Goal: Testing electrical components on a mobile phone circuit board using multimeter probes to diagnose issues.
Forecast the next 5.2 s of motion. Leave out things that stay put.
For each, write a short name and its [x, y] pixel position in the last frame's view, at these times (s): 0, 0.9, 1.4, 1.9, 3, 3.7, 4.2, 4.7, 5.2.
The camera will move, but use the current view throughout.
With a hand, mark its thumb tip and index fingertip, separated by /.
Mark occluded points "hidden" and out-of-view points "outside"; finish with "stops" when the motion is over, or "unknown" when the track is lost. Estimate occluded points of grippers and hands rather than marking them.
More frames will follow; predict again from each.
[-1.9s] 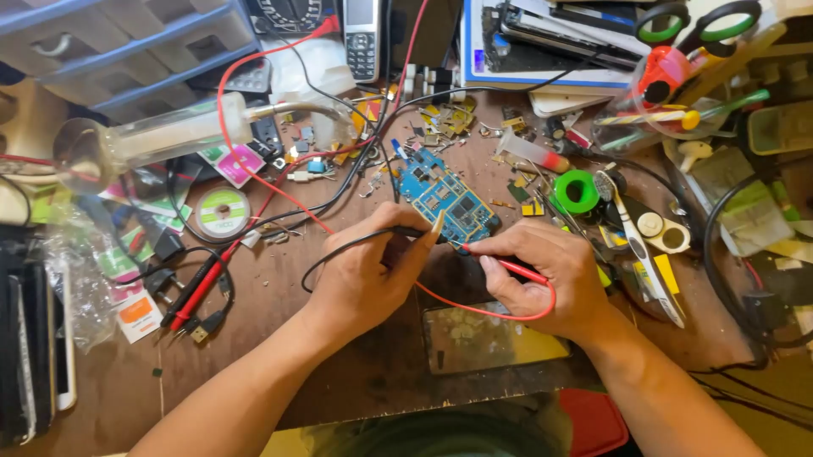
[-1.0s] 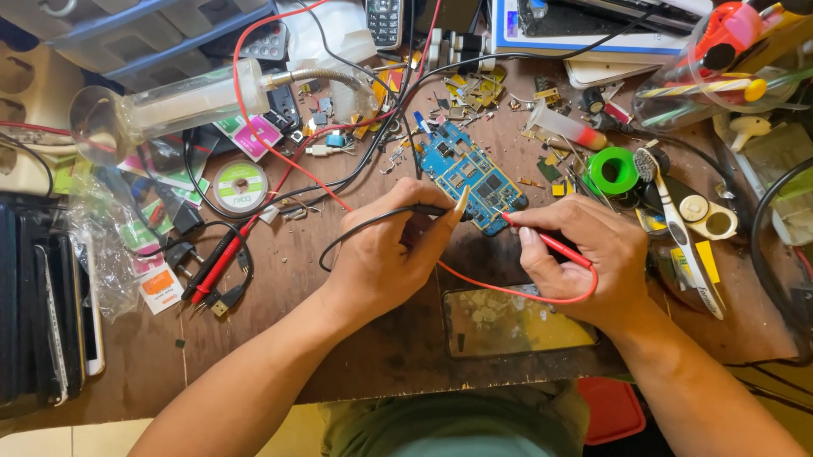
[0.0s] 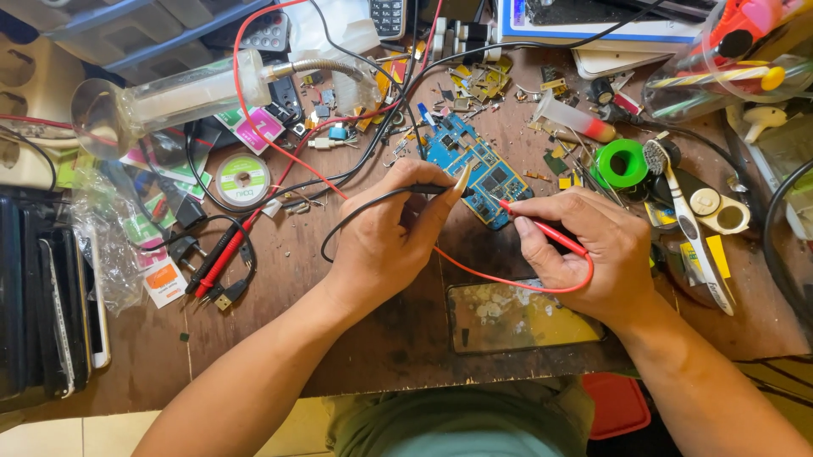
blue phone circuit board: [478, 171] [478, 171] [478, 171] [478, 171] [478, 171] [478, 173] [474, 173] [457, 188] [461, 195]
red multimeter probe: [547, 231] [542, 231] [541, 230] [541, 231] [559, 223] [538, 187] [542, 187] [525, 200] [527, 211]
black multimeter probe: [438, 189] [441, 194] [441, 195] [440, 197] [441, 198] [418, 186] [407, 180] [404, 171] [412, 183]
left hand: [455, 190]/[450, 182] [463, 197]/[457, 184] [461, 195]/[458, 186] [461, 195]/[459, 185] [460, 196]/[460, 186] [438, 184]/[431, 177] [429, 180]/[418, 173] [411, 169]/[399, 162] [425, 184]/[417, 175]
right hand: [518, 214]/[511, 206] [512, 217]/[505, 212] [511, 218]/[505, 212] [510, 217]/[504, 212] [530, 208]/[522, 200] [477, 228]/[516, 173] [484, 219]/[519, 167] [482, 222]/[498, 180] [497, 227]/[502, 197]

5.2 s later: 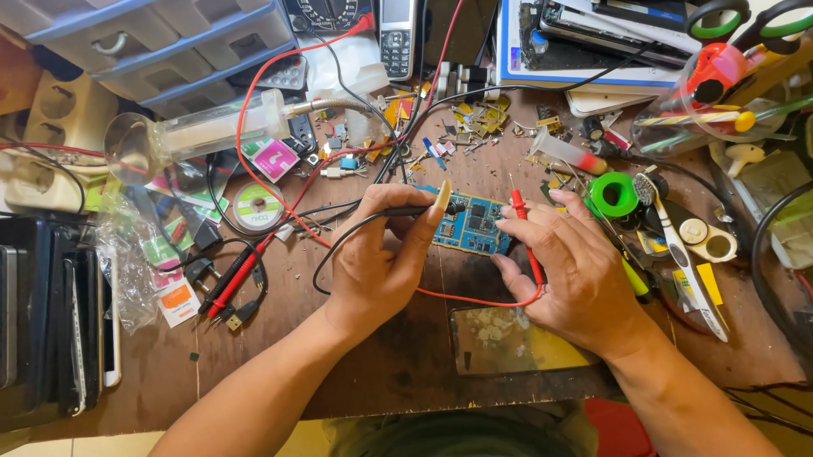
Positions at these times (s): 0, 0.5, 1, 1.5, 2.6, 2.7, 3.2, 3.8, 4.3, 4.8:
red multimeter probe: [527, 237] [531, 235] [543, 246] [541, 242] [544, 234] stops
black multimeter probe: [419, 211] [425, 210] [427, 209] [434, 213] [446, 208] stops
left hand: [431, 212]/[424, 203] [438, 210]/[427, 206] [442, 213]/[433, 204] [450, 217]/[441, 212] [463, 215]/[451, 213] stops
right hand: [499, 252]/[503, 224] [521, 246]/[509, 220] [533, 246]/[529, 209] [514, 229]/[503, 220] stops

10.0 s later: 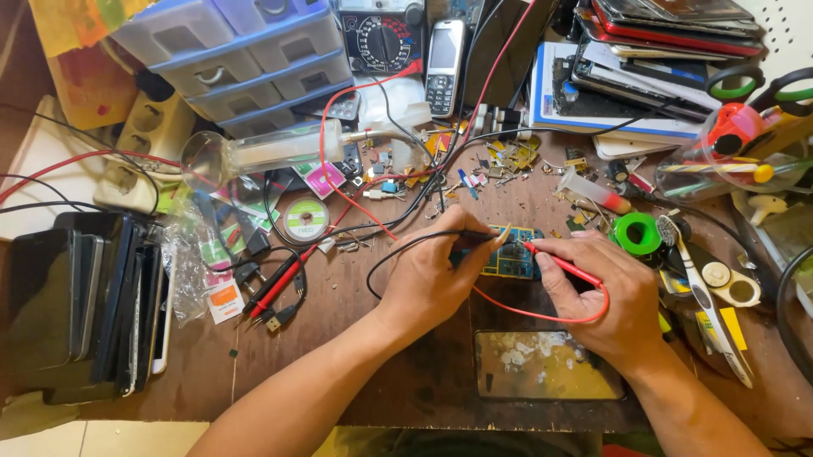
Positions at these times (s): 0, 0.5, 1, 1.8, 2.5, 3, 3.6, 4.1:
red multimeter probe: [565, 265] [566, 266] [566, 267] [582, 270] [573, 266] stops
right hand: [538, 254]/[535, 247] [540, 253]/[536, 246] [543, 256]/[536, 250] [557, 254]/[550, 249] [548, 252]/[542, 245] stops

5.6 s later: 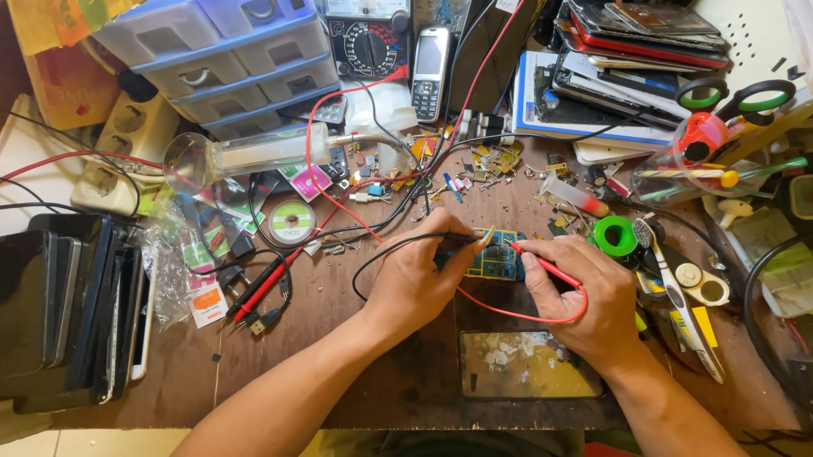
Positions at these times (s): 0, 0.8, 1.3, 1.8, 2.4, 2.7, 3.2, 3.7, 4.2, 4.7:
red multimeter probe: [547, 267] [555, 269] [556, 269] [555, 270] [555, 271] [543, 268] [524, 270] stops
black multimeter probe: [464, 237] [462, 237] [448, 232] [426, 220] [438, 229] [436, 225] [448, 239] [454, 250] stops
left hand: [478, 248]/[471, 237] [478, 246]/[468, 238] [472, 238]/[457, 231] [449, 224]/[434, 215] [457, 236]/[446, 227] [453, 229]/[443, 222] [464, 238]/[459, 236] [465, 247]/[464, 245] stops
right hand: [526, 252]/[519, 248] [532, 255]/[525, 248] [532, 255]/[525, 248] [532, 257]/[527, 248] [533, 259]/[529, 250] [520, 255]/[517, 248] [502, 260]/[497, 251] stops

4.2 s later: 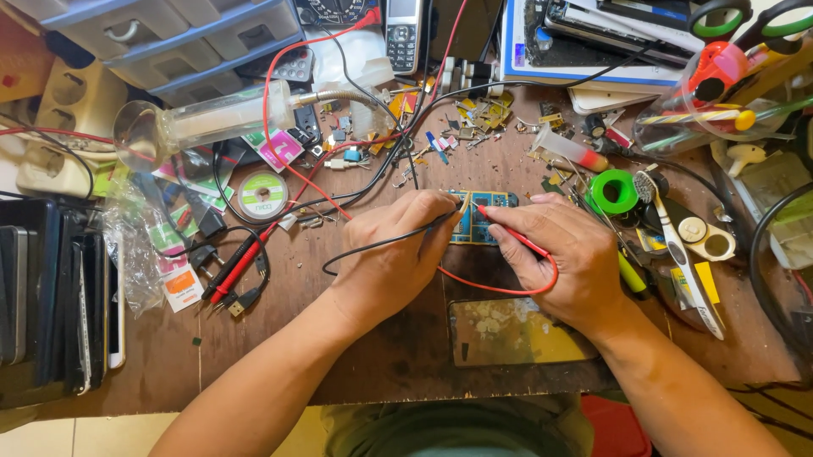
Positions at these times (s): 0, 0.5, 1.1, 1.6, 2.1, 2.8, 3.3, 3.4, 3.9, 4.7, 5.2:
red multimeter probe: [514, 234] [514, 235] [512, 235] [514, 237] [514, 238] [514, 239] [514, 239] [513, 239] [517, 237] [556, 236] [553, 234]
right hand: [490, 225]/[484, 215] [489, 225]/[483, 217] [488, 226]/[482, 218] [488, 229]/[482, 219] [492, 234]/[484, 217] [490, 234]/[484, 217] [490, 230]/[482, 220] [490, 232]/[482, 221] [489, 230]/[484, 217] [531, 222]/[528, 218] [527, 220]/[527, 216]

